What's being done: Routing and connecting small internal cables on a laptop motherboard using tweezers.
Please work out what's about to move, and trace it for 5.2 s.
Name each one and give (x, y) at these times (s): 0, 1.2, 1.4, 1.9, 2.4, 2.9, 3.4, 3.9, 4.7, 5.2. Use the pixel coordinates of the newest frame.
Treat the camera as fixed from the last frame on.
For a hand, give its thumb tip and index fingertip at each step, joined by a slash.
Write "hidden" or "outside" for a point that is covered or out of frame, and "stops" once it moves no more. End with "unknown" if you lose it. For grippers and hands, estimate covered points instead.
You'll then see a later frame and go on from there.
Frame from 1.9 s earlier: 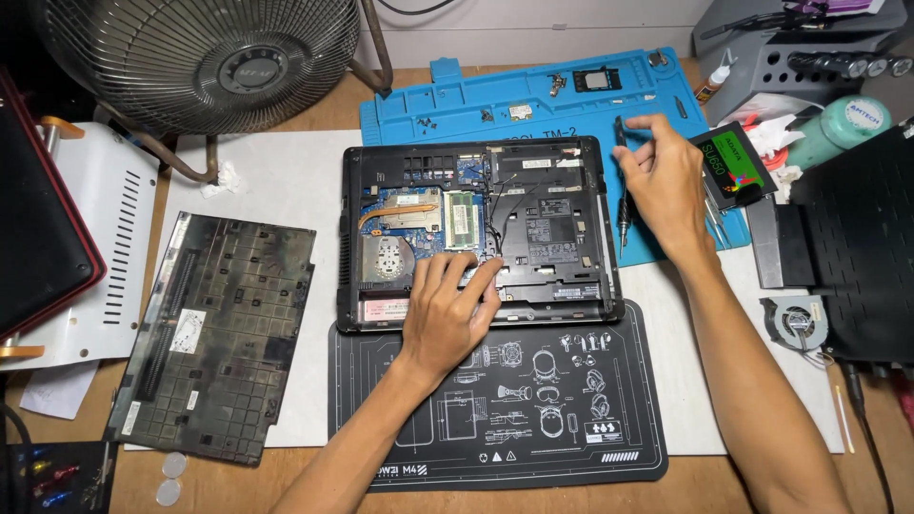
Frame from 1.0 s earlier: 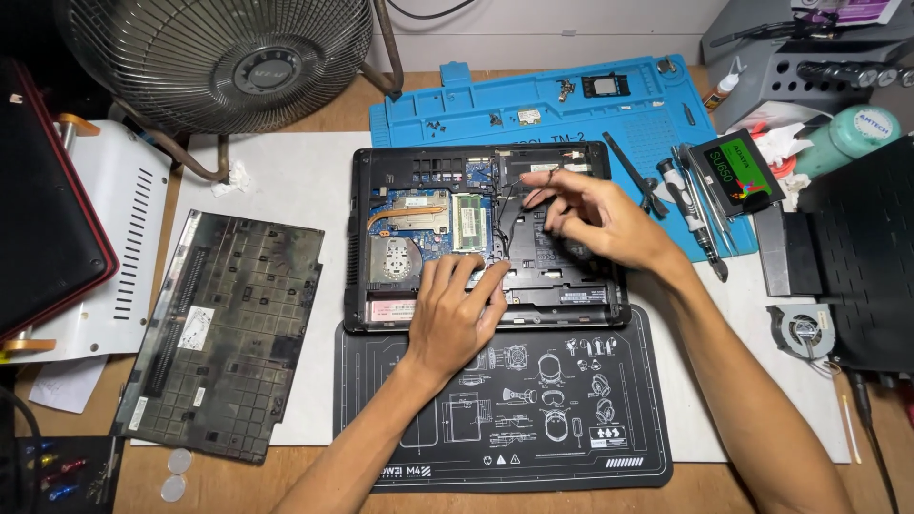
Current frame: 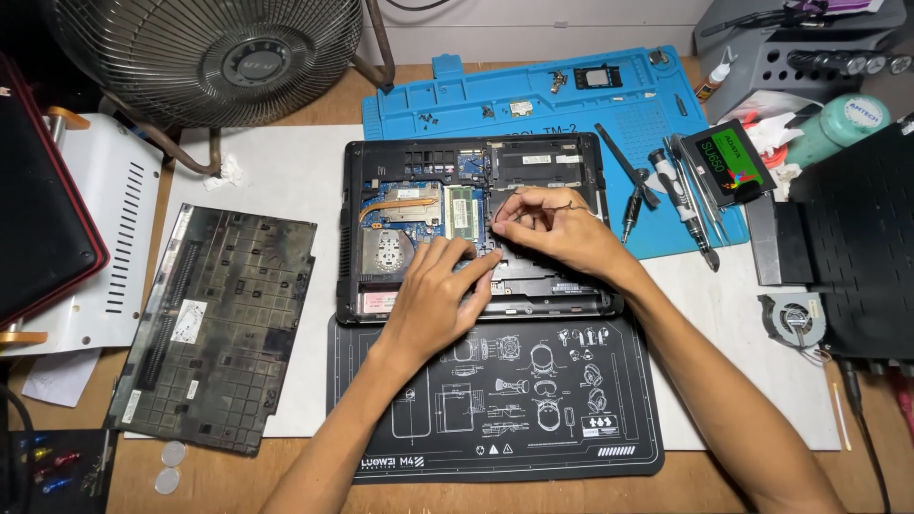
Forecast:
thin black cable with white connector: (526, 216) (514, 214) (513, 214) (511, 216) (512, 220) (511, 219) (511, 216) (510, 218) (509, 218) (507, 209)
left hand: (487, 276)/(496, 264) (493, 217)/(494, 205) (493, 215)/(494, 205) (491, 221)/(488, 212) (482, 220)/(483, 214) (481, 215)/(480, 212) (485, 220)/(480, 216) (482, 214)/(482, 212) stops

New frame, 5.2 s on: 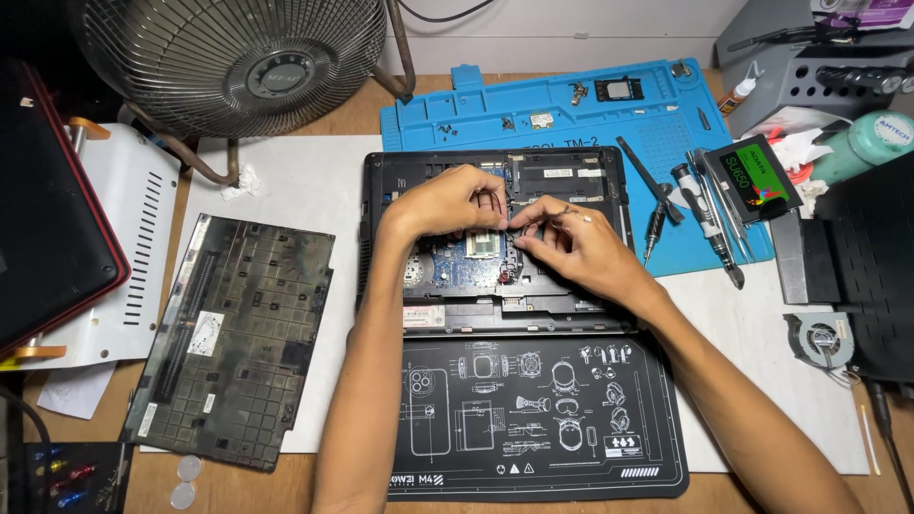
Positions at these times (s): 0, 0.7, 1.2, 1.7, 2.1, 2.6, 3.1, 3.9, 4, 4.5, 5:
thin black cable with white connector: (530, 226) (526, 217) (521, 207) (516, 205) stops
right hand: (524, 245)/(515, 226) (521, 244)/(517, 214) (522, 232)/(511, 202) (524, 229)/(513, 216) (522, 232)/(521, 225) (522, 234)/(524, 230) (525, 235)/(525, 232) (525, 237)/(526, 225) (522, 241)/(526, 225) (521, 241)/(526, 223) (525, 239)/(528, 208)

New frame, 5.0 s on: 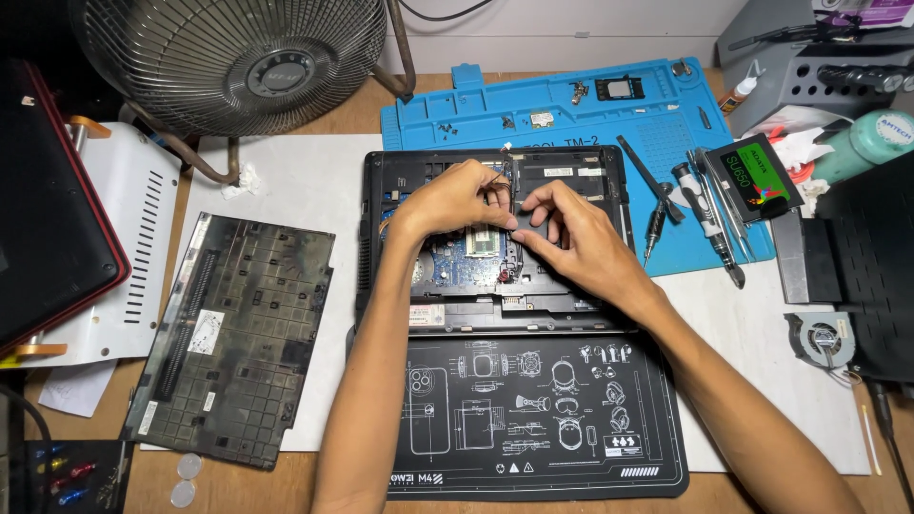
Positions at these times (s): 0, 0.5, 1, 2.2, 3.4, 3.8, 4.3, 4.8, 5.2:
thin black cable with white connector: (514, 198) (516, 199) (517, 201) (518, 195) (526, 203) stops
left hand: (519, 226)/(507, 216) (518, 227)/(505, 217) (514, 221)/(506, 219) (523, 229)/(506, 219) (506, 238)/(499, 206) (523, 280)/(511, 247) (528, 285)/(510, 246) (528, 286)/(507, 242) (528, 284)/(502, 244)
right hand: (525, 238)/(528, 207) (525, 233)/(532, 193) (530, 224)/(530, 197) (513, 198)/(513, 175) (518, 214)/(520, 202) stops

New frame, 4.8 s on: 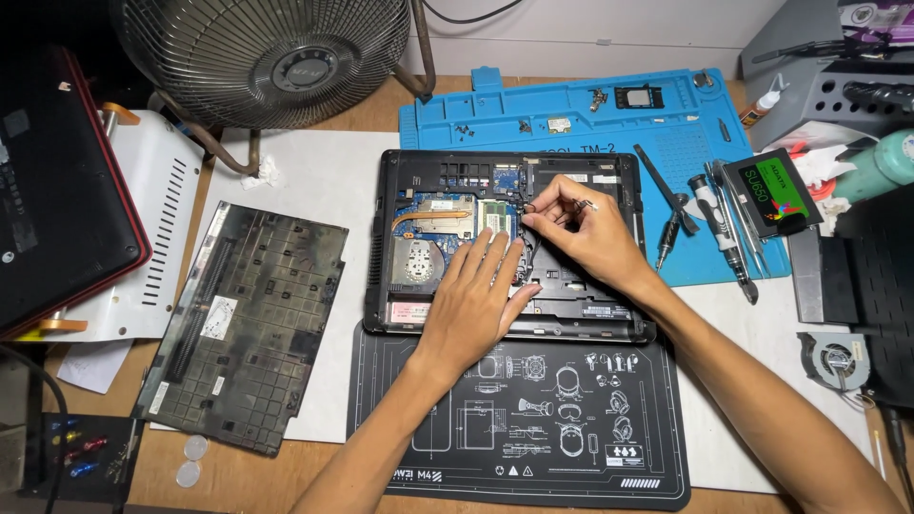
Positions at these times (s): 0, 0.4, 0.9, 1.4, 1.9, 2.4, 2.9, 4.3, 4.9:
right hand: (529, 221)/(532, 211) (530, 221)/(531, 212) (529, 223)/(531, 212) (530, 223)/(530, 211) (528, 221)/(531, 211) (527, 220)/(529, 210) (526, 219)/(529, 210) (519, 227)/(521, 194) (539, 222)/(523, 182)

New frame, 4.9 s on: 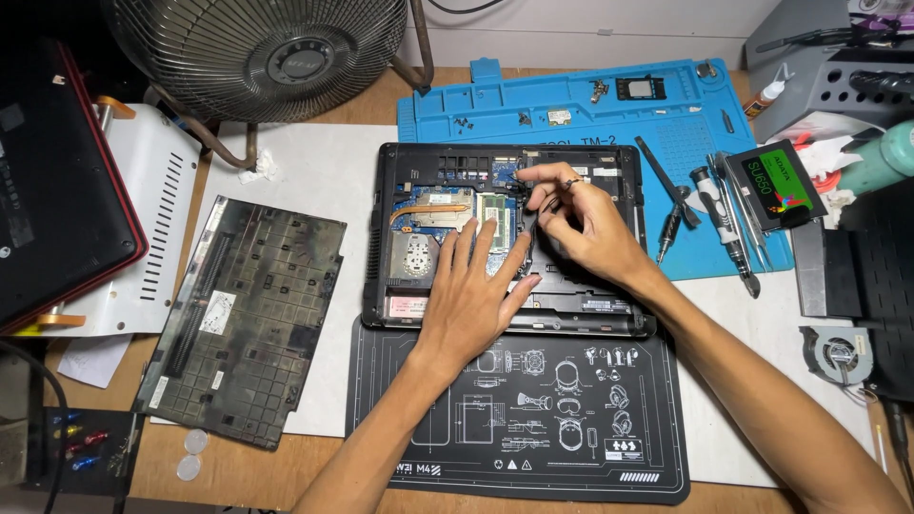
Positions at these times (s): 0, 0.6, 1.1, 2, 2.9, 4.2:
right hand: (539, 215)/(522, 176) (542, 217)/(521, 186) (533, 214)/(517, 205) (530, 204)/(529, 184) (522, 220)/(520, 202) (525, 224)/(518, 202)

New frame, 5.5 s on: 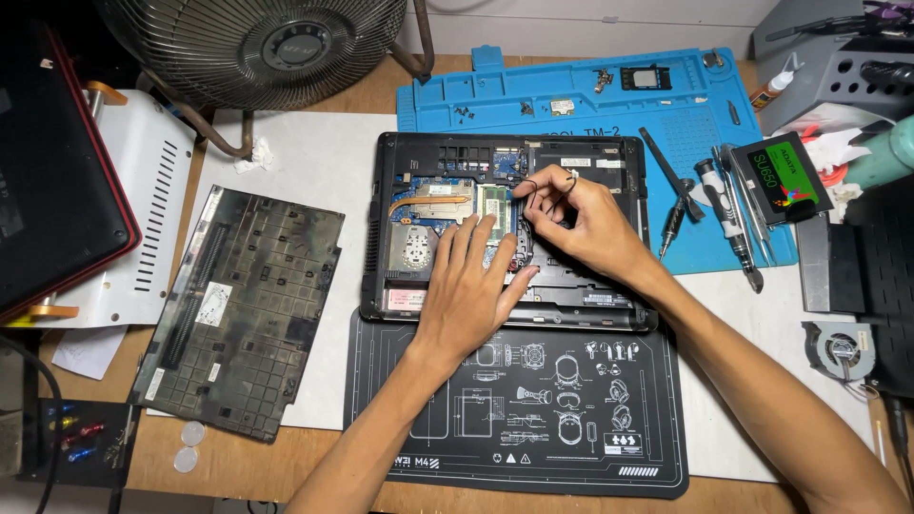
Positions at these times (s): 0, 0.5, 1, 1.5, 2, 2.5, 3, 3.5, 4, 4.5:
left hand: (534, 271)/(511, 240) (534, 270)/(526, 236) (534, 270)/(524, 233) (534, 270)/(525, 235) stops
right hand: (528, 216)/(519, 193) (525, 214)/(523, 204) (529, 210)/(523, 199) (527, 216)/(520, 204) (527, 209)/(525, 186) (535, 222)/(524, 184) (543, 234)/(520, 198) (539, 232)/(516, 200) stops

